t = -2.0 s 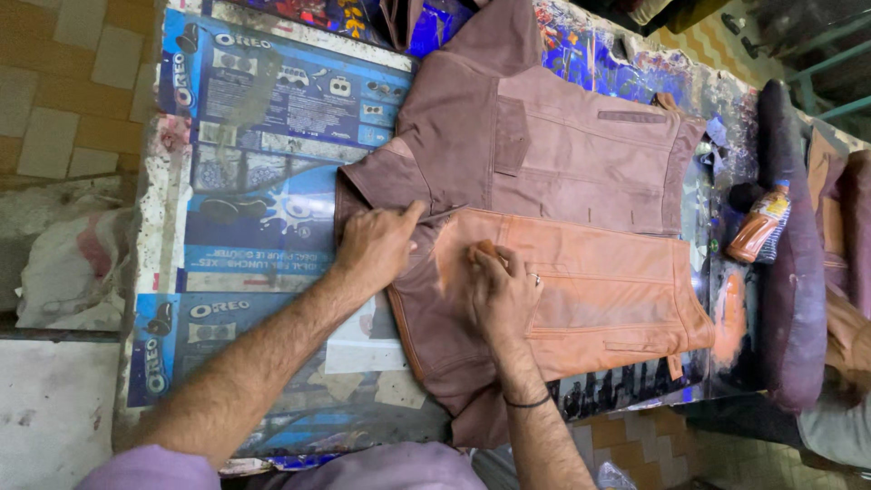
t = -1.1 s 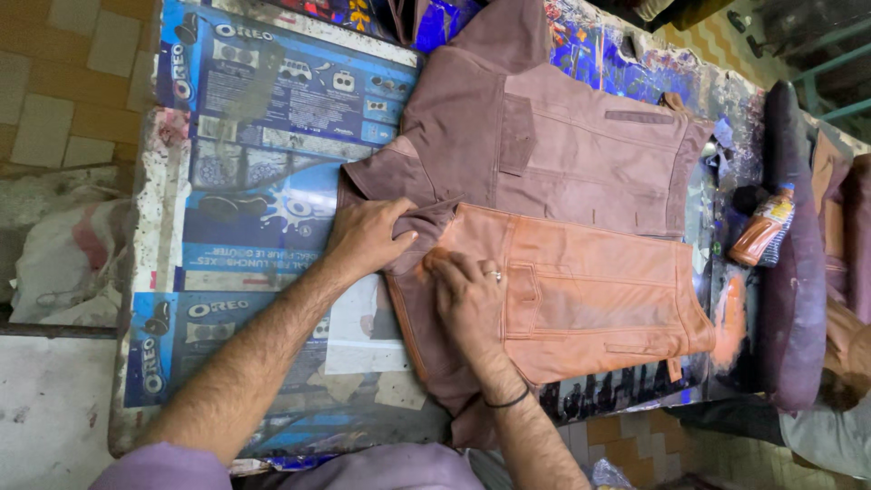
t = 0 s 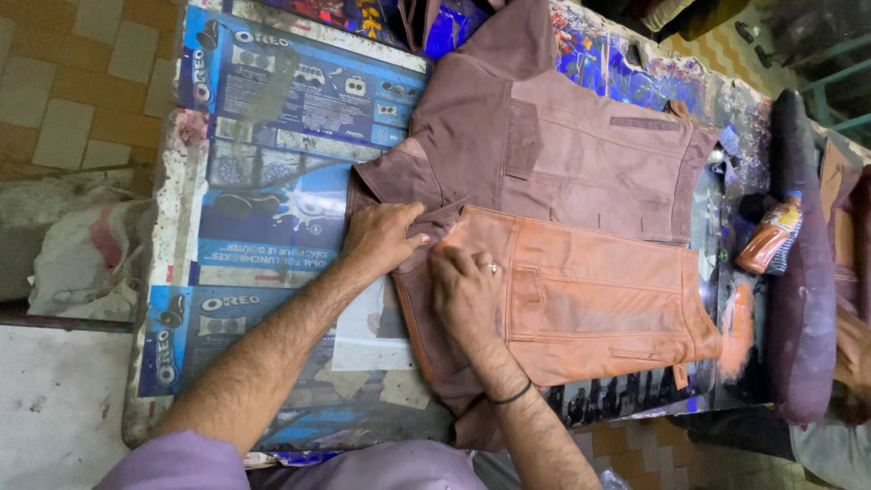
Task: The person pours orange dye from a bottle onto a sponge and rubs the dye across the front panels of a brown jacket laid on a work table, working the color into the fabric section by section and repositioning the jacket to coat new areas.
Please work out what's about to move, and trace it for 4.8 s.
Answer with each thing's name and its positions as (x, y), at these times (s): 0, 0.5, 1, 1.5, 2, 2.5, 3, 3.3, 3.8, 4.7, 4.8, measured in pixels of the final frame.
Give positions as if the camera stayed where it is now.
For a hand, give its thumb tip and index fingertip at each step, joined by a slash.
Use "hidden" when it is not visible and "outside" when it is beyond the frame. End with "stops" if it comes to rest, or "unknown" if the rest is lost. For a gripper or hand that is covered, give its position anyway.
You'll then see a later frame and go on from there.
orange dye sponge: (442, 252) (439, 268) (423, 274) (417, 272) (433, 266) (427, 269) (437, 300) (438, 272) (469, 240) (420, 274) (411, 278)
left hand: (428, 240)/(416, 217) (428, 241)/(419, 215) (408, 259)/(428, 217) (412, 249)/(432, 208) (412, 248)/(432, 207) (412, 249)/(431, 207) (412, 247)/(431, 205) (410, 245)/(442, 216) (404, 240)/(428, 199) (398, 243)/(420, 218) (398, 243)/(420, 218)
right hand: (444, 265)/(439, 250) (440, 288)/(433, 272) (433, 295)/(422, 278) (423, 282)/(420, 268) (428, 284)/(427, 270) (426, 288)/(424, 275) (436, 316)/(435, 302) (445, 293)/(429, 276) (472, 276)/(464, 251) (432, 301)/(419, 283) (414, 301)/(408, 288)

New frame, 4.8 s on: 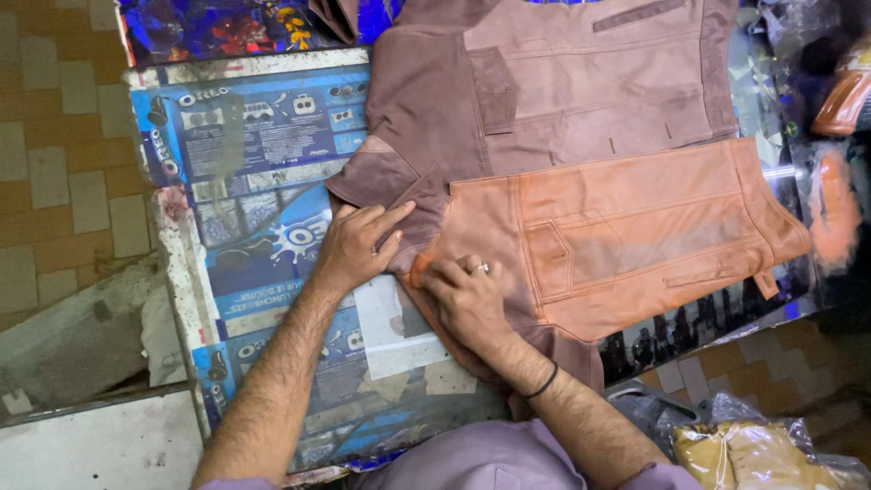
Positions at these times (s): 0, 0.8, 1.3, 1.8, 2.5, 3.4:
orange dye sponge: (423, 265) (420, 270) (436, 274) (436, 252) (446, 229) (436, 217)
left hand: (399, 235)/(412, 204) (396, 238)/(408, 206) (396, 240)/(407, 205) (397, 238)/(408, 204) (394, 236)/(404, 199) (381, 232)/(387, 199)
right hand: (434, 287)/(423, 277) (415, 295)/(410, 283) (447, 298)/(433, 281) (439, 273)/(428, 261) (454, 254)/(441, 238) (456, 237)/(440, 225)

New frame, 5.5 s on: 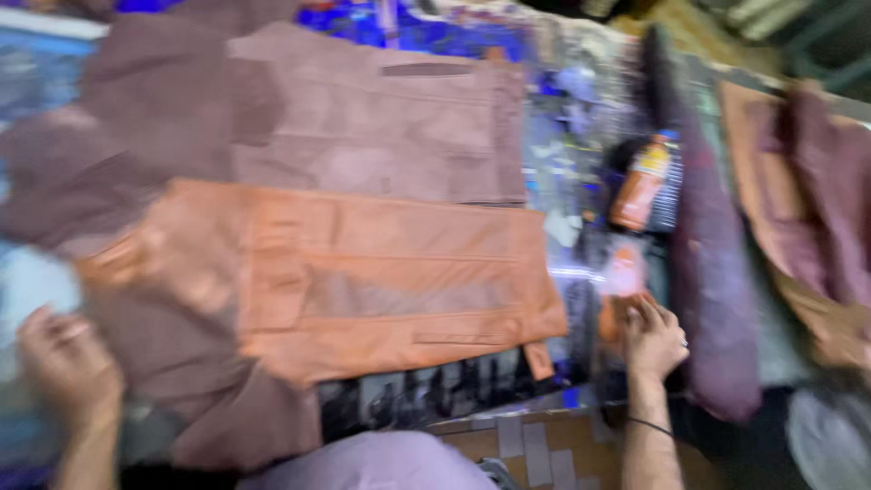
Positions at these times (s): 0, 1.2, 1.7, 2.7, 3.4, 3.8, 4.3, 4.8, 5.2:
orange dye sponge: (619, 313) (196, 303) (193, 277) (239, 261) (259, 331) (273, 321) (247, 320) (240, 337) (240, 339)
brown leather jacket: (279, 188) (279, 188) (279, 188) (279, 188) (279, 188) (276, 190) (257, 191) (290, 191) (301, 191)
left hand: (69, 322)/(46, 309) (179, 383)/(171, 346) (182, 391)/(175, 355) (182, 391)/(178, 356) (196, 407)/(205, 378) (209, 440)/(222, 414) (181, 432)/(195, 413) (209, 376)/(203, 405) (213, 381)/(223, 403)
right hand: (627, 319)/(631, 309) (232, 309)/(203, 297) (220, 308)/(196, 287) (262, 277)/(240, 265) (283, 345)/(266, 328) (276, 353)/(259, 340) (262, 342)/(244, 330) (253, 347)/(240, 341) (257, 356)/(238, 346)

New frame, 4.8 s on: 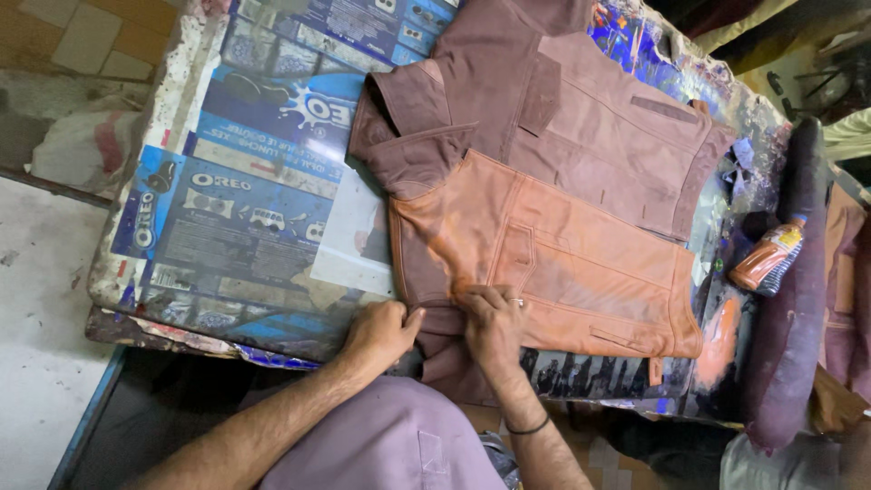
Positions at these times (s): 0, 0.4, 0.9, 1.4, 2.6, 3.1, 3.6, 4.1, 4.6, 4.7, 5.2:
orange dye sponge: (463, 290) (463, 292) (434, 291) (458, 241) (461, 272) (496, 218) (436, 244) (490, 195) (427, 218) (445, 191) (440, 212)
brown leather jacket: (538, 182) (536, 183) (535, 181) (536, 182) (538, 182) (539, 180) (537, 179) (535, 177) (529, 171) (524, 171) (518, 165)
left hand: (424, 314)/(405, 335) (414, 317)/(410, 336) (412, 320)/(413, 337) (413, 319)/(410, 338) (414, 321)/(408, 341) (415, 319)/(410, 340) (417, 319)/(414, 337) (417, 314)/(414, 333) (408, 307)/(407, 320) (412, 310)/(400, 319) (401, 155)/(377, 125)
right hand: (470, 301)/(464, 294) (475, 310)/(462, 297) (451, 306)/(440, 296) (460, 267)/(452, 252) (486, 289)/(472, 271) (496, 240)/(490, 226) (460, 256)/(449, 243) (487, 222)/(478, 212) (446, 234)/(434, 222) (449, 221)/(438, 206) (457, 222)/(449, 209)

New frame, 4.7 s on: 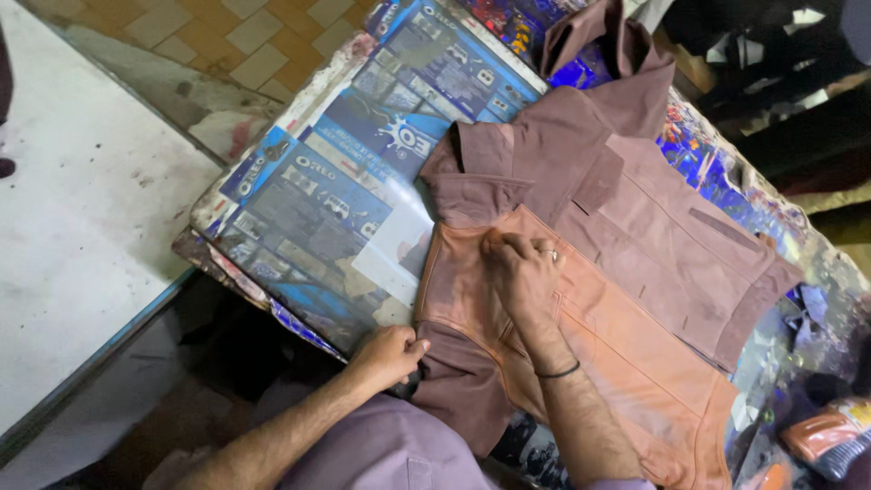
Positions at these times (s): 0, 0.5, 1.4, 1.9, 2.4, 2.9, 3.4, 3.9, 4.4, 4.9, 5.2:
orange dye sponge: (493, 244) (483, 261) (451, 234) (450, 237) (449, 275) (441, 296) (436, 312) (435, 276) (438, 315) (476, 305) (460, 304)
brown leather jacket: (572, 249) (567, 247) (561, 240) (561, 242) (558, 241) (558, 244) (556, 240) (554, 237) (561, 245) (563, 247) (568, 248)
left hand: (429, 345)/(415, 351) (464, 203)/(452, 174) (472, 201)/(458, 181) (475, 200)/(463, 181) (478, 202)/(465, 182) (479, 202)/(467, 182) (479, 203)/(466, 182) (481, 201)/(472, 180) (481, 203)/(467, 182) (431, 295)/(420, 293) (445, 351)/(438, 363)
right hand: (488, 271)/(482, 254) (495, 275)/(491, 261) (452, 259)/(447, 243) (449, 262)/(446, 248) (449, 305)/(441, 284) (443, 317)/(434, 297) (443, 327)/(431, 309) (434, 295)/(429, 273) (445, 336)/(436, 316) (478, 331)/(474, 312) (471, 328)/(461, 305)

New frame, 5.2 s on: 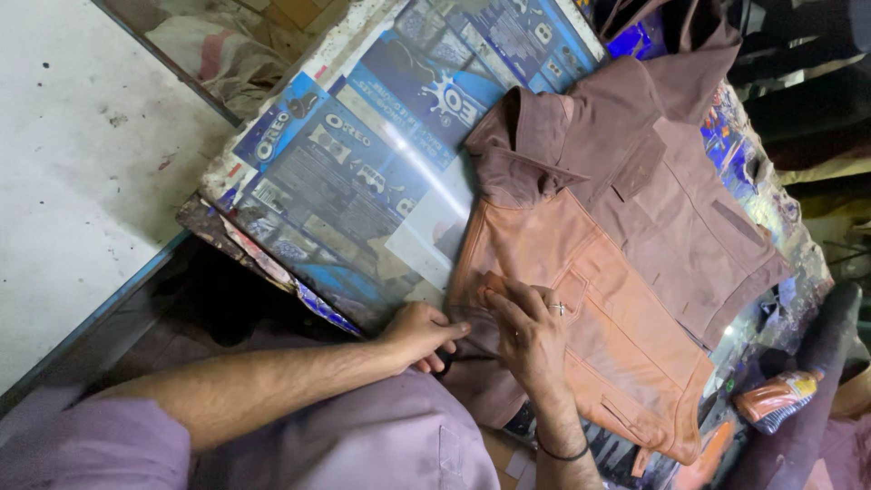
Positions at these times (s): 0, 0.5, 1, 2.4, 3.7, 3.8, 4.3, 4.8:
orange dye sponge: (493, 287) (479, 284) (473, 290) (497, 306) (490, 278) (506, 252) (480, 264) (505, 270)
left hand: (463, 327)/(451, 335) (462, 316)/(462, 326) (463, 314)/(460, 328) (458, 326)/(447, 335) (448, 325)/(429, 352) (446, 326)/(425, 353) stops
right hand: (502, 311)/(495, 289) (481, 322)/(472, 296) (478, 323)/(469, 294) (514, 323)/(502, 302) (489, 296)/(486, 280) (500, 274)/(498, 260) (489, 282)/(480, 268) (504, 301)/(496, 279)

